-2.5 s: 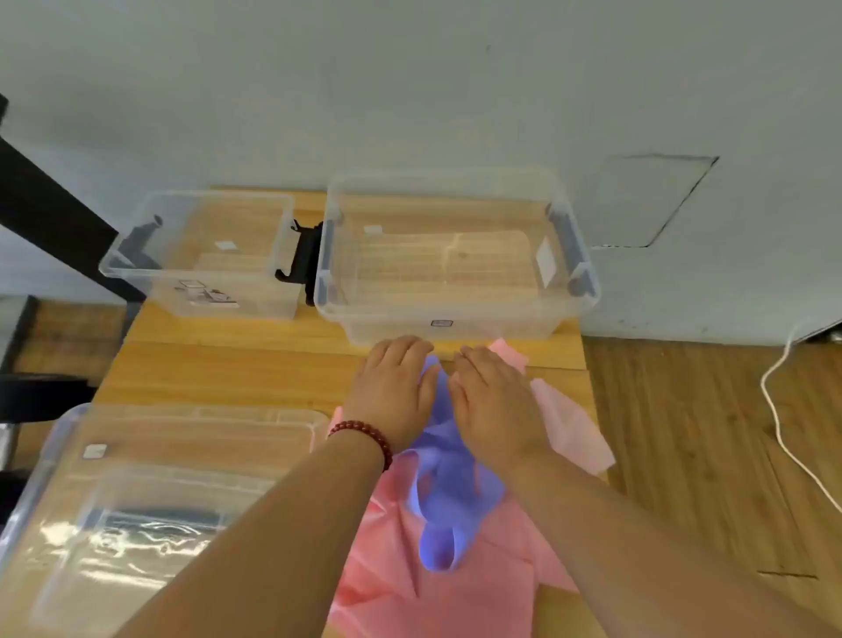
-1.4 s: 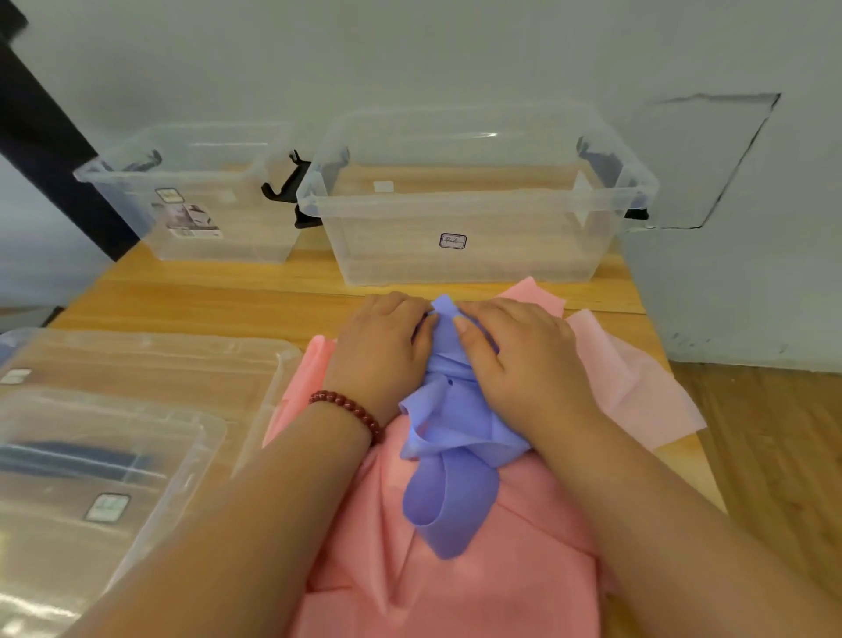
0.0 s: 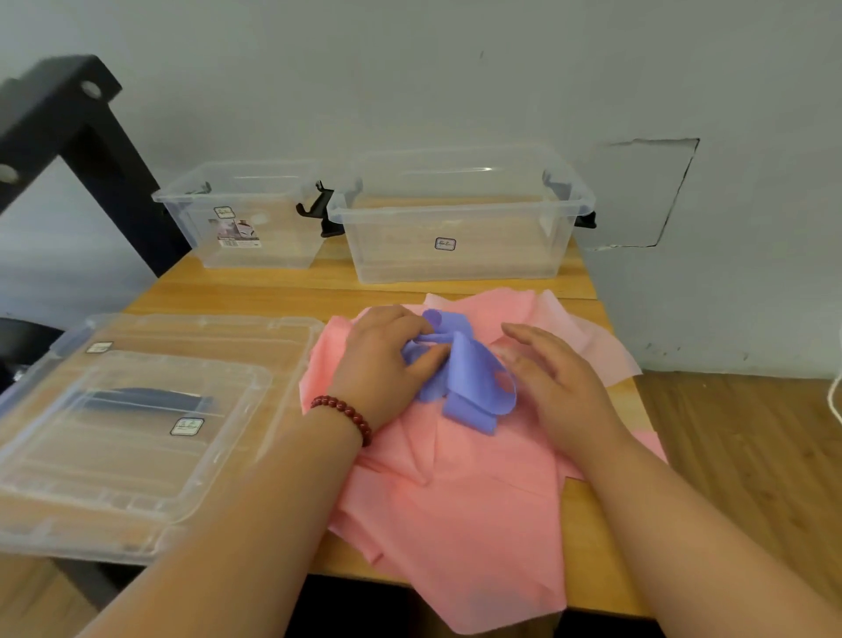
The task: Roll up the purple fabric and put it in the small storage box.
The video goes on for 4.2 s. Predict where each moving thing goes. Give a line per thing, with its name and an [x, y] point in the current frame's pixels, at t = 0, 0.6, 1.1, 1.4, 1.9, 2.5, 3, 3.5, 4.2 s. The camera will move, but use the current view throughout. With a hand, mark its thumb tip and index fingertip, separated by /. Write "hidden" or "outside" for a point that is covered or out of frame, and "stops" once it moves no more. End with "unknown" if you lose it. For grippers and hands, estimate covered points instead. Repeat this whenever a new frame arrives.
purple fabric strip: [460, 371] [443, 351] [382, 302] [289, 301] [232, 368] [284, 358] [234, 365] stops
pink fabric: [474, 460] [474, 460] [474, 460] [474, 460] [424, 443] [446, 427] [446, 438] [457, 461] [436, 455]
left hand: [441, 339]/[425, 348] [453, 343]/[429, 348] [371, 293]/[380, 281] [260, 292]/[278, 285] [209, 350]/[222, 354] [267, 320]/[264, 296] [303, 332]/[318, 315] [407, 423]/[387, 350] [379, 418]/[395, 350]
right hand: [501, 353]/[497, 330] [494, 355]/[491, 336] [435, 363]/[442, 343] [423, 376]/[438, 347] [333, 362]/[338, 345] [333, 397]/[352, 383] [344, 373]/[355, 348] [418, 560]/[405, 396] [406, 407]/[409, 306]

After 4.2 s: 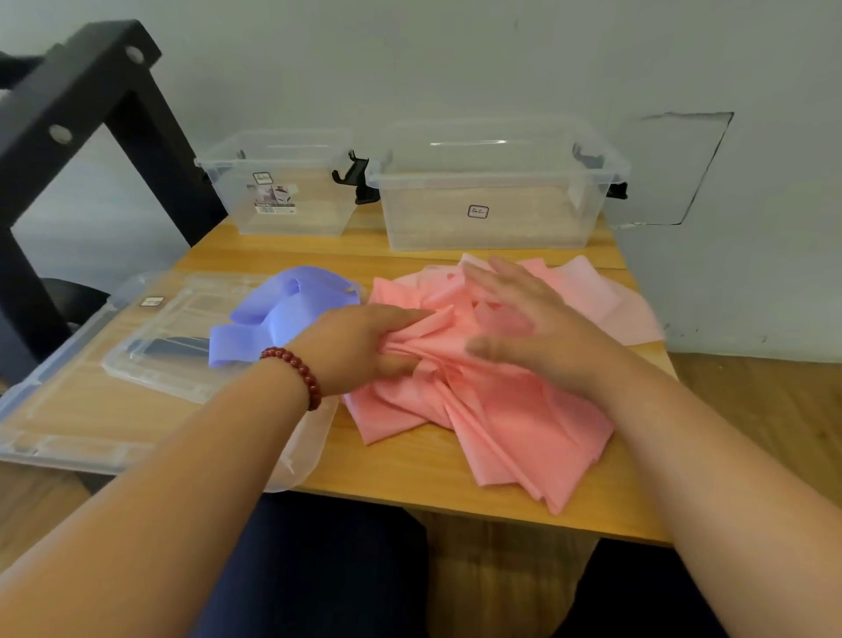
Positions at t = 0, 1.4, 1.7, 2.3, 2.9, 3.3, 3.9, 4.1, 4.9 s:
purple fabric strip: [284, 313] [284, 313] [284, 313] [326, 311] [321, 317] [323, 312] [327, 285] [330, 280] [349, 294]
pink fabric: [493, 381] [514, 395] [514, 390] [490, 384] [460, 369] stops
left hand: [423, 366]/[438, 304] [460, 331]/[461, 296] [455, 318]/[453, 297] [311, 311]/[317, 296] [293, 280]/[294, 254] [306, 269]/[311, 257] [325, 200]/[328, 222] [332, 178]/[331, 195] [337, 203]/[354, 218]
right hand: [460, 345]/[459, 257] [476, 343]/[470, 315] [474, 315]/[476, 289] [362, 317]/[368, 282] [326, 284]/[334, 274] [351, 259]/[339, 266] [359, 212]/[334, 198] [349, 188]/[337, 191] [367, 219]/[362, 217]

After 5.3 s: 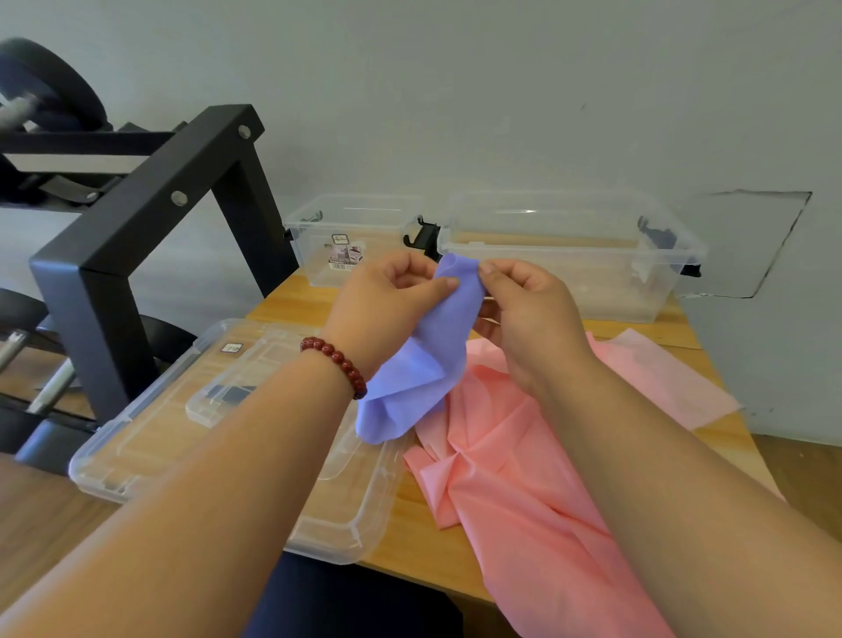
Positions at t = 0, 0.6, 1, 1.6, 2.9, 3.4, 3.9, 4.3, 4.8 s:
purple fabric strip: [424, 353] [441, 386] [431, 397] [437, 355] [474, 361] [456, 373] [448, 384] [443, 392] [447, 392]
left hand: [452, 278]/[446, 284] [444, 314]/[459, 327] [429, 339]/[441, 334] [471, 279]/[465, 275] [473, 264]/[482, 267] [443, 294]/[457, 284] [435, 311]/[446, 303] [435, 326]/[446, 321] [447, 325]/[455, 323]
right hand: [478, 268]/[466, 276] [473, 321]/[470, 312] [463, 344]/[460, 336] [481, 245]/[477, 241] [511, 262]/[506, 252] [483, 284]/[477, 277] [474, 306]/[462, 299] [463, 320]/[460, 309] [471, 320]/[467, 316]

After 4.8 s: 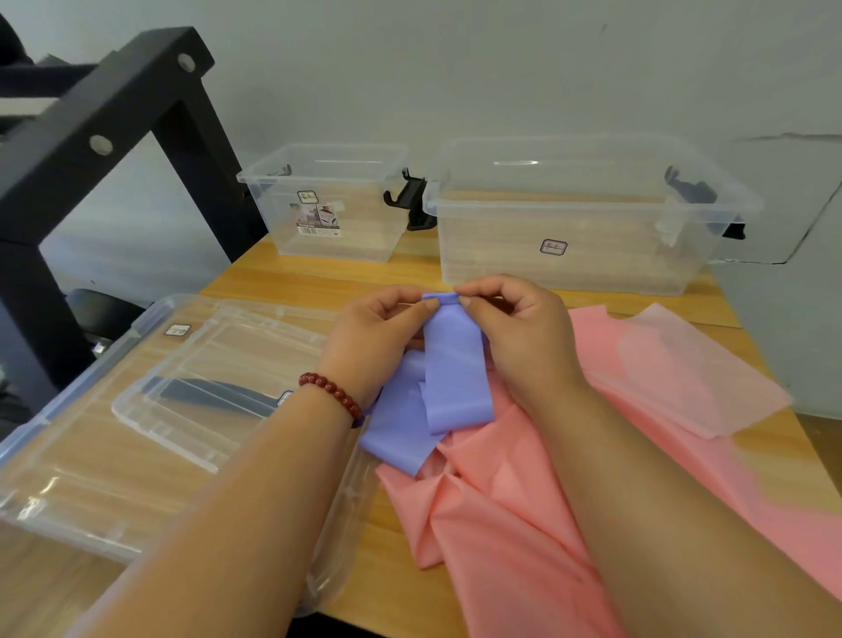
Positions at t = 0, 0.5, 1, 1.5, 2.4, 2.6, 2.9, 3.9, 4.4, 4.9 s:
purple fabric strip: [434, 385] [432, 388] [427, 383] [420, 376] [420, 374] [419, 372] [415, 373] [411, 367] [415, 368] [419, 367]
left hand: [433, 302]/[444, 300] [422, 304]/[440, 295] [423, 295]/[438, 284] [421, 280]/[431, 268] [431, 286]/[447, 284] [425, 284]/[440, 290] [422, 279]/[438, 278] [411, 263]/[423, 250] [400, 255]/[425, 246] [408, 256]/[411, 235]
right hand: [463, 296]/[458, 292] [461, 305]/[450, 299] [455, 293]/[449, 283] [453, 289]/[445, 278] [458, 271]/[454, 270] [455, 274]/[449, 270] [456, 277]/[440, 261] [446, 269]/[437, 258] [437, 262]/[429, 246] [442, 263]/[437, 246]

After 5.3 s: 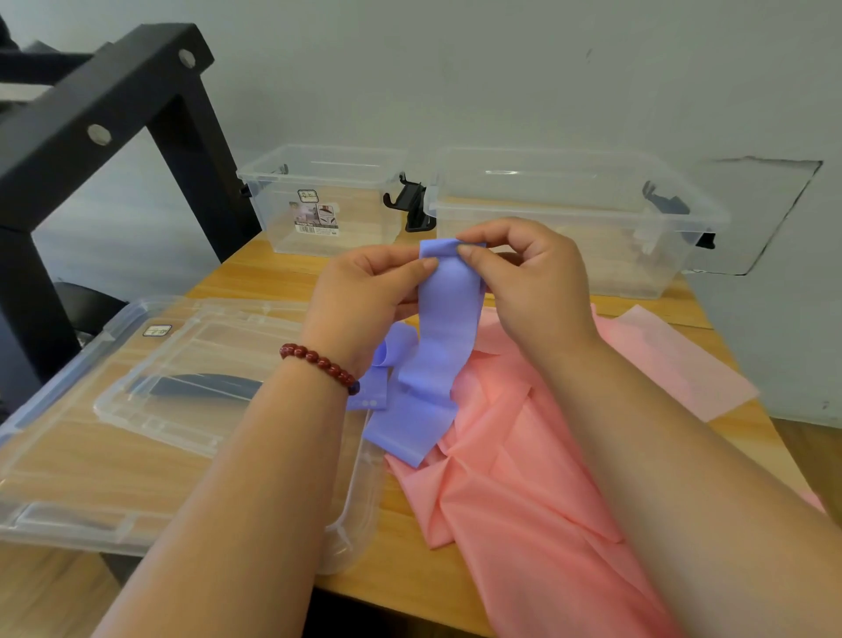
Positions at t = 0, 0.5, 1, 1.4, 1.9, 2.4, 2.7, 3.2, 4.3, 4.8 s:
right hand: [460, 245]/[458, 237] [460, 244]/[448, 229] [461, 244]/[448, 232] [451, 243]/[437, 235] [454, 237]/[446, 242] [444, 251]/[432, 242] [450, 251]/[442, 240] [458, 254]/[445, 242] [458, 249]/[457, 238] [453, 267]/[450, 247]

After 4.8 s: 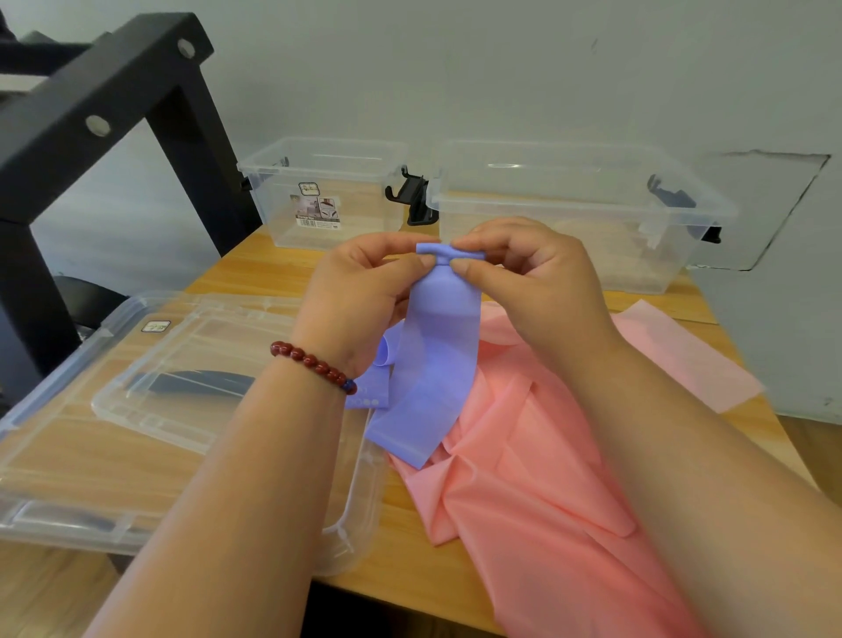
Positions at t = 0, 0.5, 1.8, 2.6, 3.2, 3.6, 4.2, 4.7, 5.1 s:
left hand: [425, 263]/[442, 248] [429, 275]/[444, 251] [445, 267]/[452, 245] [426, 253]/[450, 245] [422, 257]/[450, 246] [433, 266]/[452, 255] [433, 266]/[444, 268] [430, 272]/[443, 258] [429, 275]/[444, 255]
right hand: [457, 260]/[454, 240] [462, 260]/[461, 250] [464, 247]/[461, 229] [461, 251]/[458, 219] [459, 255]/[452, 221] [467, 255]/[453, 236] [474, 252]/[454, 232] [462, 257]/[458, 244] [474, 263]/[459, 250]

